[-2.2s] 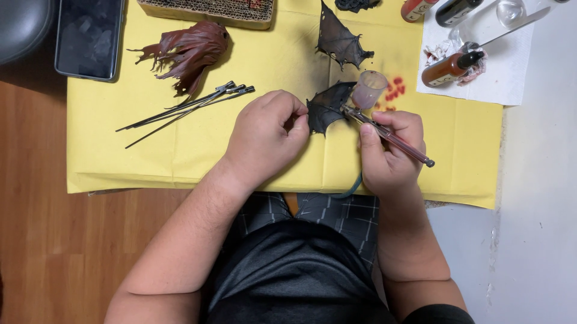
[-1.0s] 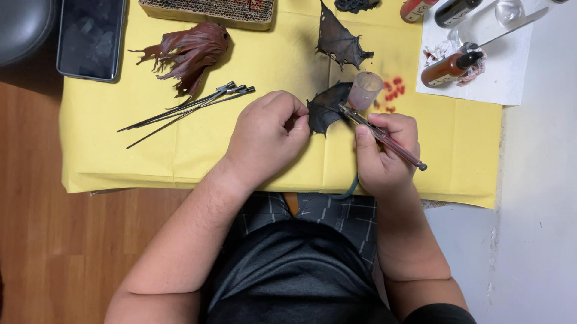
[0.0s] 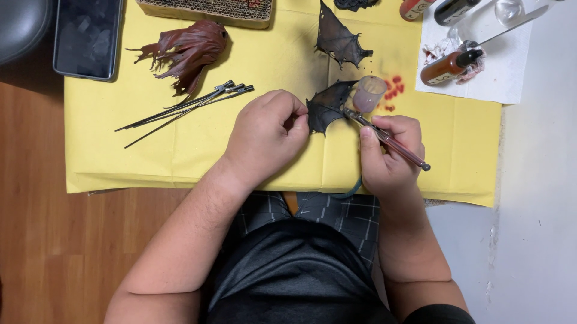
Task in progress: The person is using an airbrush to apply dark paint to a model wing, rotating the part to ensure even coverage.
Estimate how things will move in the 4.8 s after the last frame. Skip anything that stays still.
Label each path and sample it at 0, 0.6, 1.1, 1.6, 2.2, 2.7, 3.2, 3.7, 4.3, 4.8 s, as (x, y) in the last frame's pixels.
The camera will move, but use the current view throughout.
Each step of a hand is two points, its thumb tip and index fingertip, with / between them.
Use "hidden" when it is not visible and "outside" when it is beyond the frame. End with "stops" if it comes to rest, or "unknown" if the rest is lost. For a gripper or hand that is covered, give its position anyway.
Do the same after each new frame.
airbrush with red handle and clear cup: (381, 134) (382, 134) (388, 129) (391, 126) (389, 128) (388, 132) (392, 131) (389, 135) (395, 127) (393, 126)
right hand: (372, 124)/(378, 120) (372, 123)/(378, 120) (375, 119)/(385, 116) (378, 115)/(389, 112) (375, 118)/(385, 114) (376, 121)/(384, 119) (380, 121)/(388, 118) (378, 124)/(386, 121) (388, 113)/(392, 106) (384, 115)/(392, 110)

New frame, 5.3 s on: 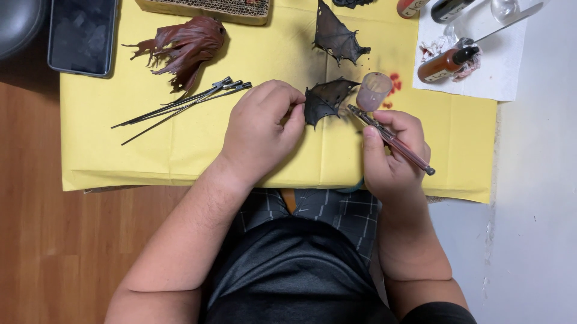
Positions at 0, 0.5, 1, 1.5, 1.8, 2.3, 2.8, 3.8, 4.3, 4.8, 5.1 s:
airbrush with red handle and clear cup: (385, 134) (383, 131) (380, 136) (384, 141) (381, 139) (378, 134) (357, 128) (355, 128) (354, 127) (355, 130) (359, 128)
dark bat-like model wing: (325, 99) (326, 99) (325, 99) (325, 99) (325, 99) (320, 97) (313, 99) stops
left hand: (298, 103)/(301, 103) (298, 103)/(301, 103) (297, 104)/(300, 103) (298, 104)/(301, 104) (297, 104)/(300, 103) (287, 97)/(290, 95) stops
right hand: (379, 125)/(386, 116) (371, 121)/(380, 117) (374, 125)/(382, 121) (375, 129)/(381, 125) (370, 128)/(379, 124) (366, 123)/(371, 115) (347, 118)/(353, 111) (345, 119)/(353, 114) (345, 117)/(352, 113) (345, 122)/(353, 116) (351, 119)/(354, 111)

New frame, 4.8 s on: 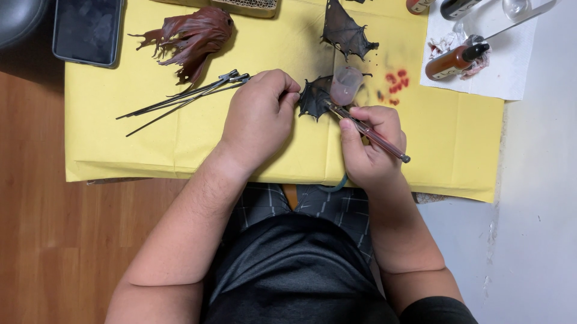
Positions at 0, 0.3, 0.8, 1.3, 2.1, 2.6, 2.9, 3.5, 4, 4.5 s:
airbrush with red handle and clear cup: (361, 126) (365, 124) (363, 126) (364, 124) (369, 127) (367, 127) (363, 129) (369, 128) (367, 130) (372, 125)
dark bat-like model wing: (318, 95) (320, 95) (319, 95) (320, 95) (321, 94) (321, 95) (320, 95) (322, 94) (321, 94) (324, 81)
right hand: (351, 117)/(359, 111) (357, 114)/(361, 106) (353, 116)/(360, 110) (356, 116)/(362, 110) (361, 117)/(366, 111) (358, 117)/(365, 112) (354, 119)/(362, 114) (360, 118)/(367, 115) (355, 119)/(363, 115) (363, 114)/(369, 106)

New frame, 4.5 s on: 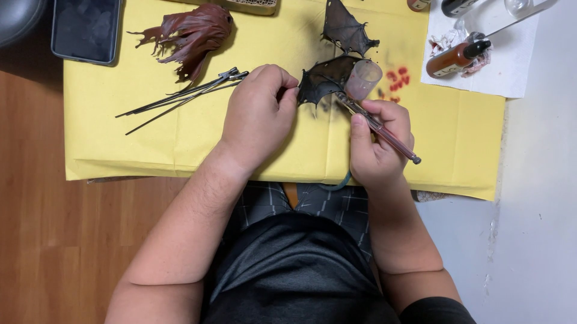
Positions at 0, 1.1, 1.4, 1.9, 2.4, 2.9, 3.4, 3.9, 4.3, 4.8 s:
right hand: (364, 112)/(370, 104) (358, 111)/(367, 108) (354, 115)/(362, 112) (352, 116)/(361, 113) (357, 115)/(366, 112) (366, 112)/(374, 109) (354, 120)/(363, 118) (354, 120)/(364, 118) (370, 113)/(377, 111) (367, 112)/(376, 109)

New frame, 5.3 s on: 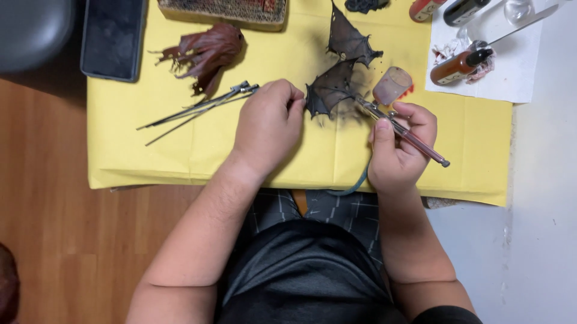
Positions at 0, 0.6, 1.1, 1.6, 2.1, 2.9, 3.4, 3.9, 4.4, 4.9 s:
airbrush with red handle and clear cup: (398, 129) (409, 132) (411, 131) (364, 129) (357, 126) (363, 130) (359, 127) stops
right hand: (386, 117)/(397, 107) (398, 122)/(407, 111) (397, 121)/(407, 111) (354, 115)/(357, 105) (347, 115)/(352, 110) (353, 118)/(358, 113) (349, 116)/(354, 112) (351, 117)/(357, 112) stops

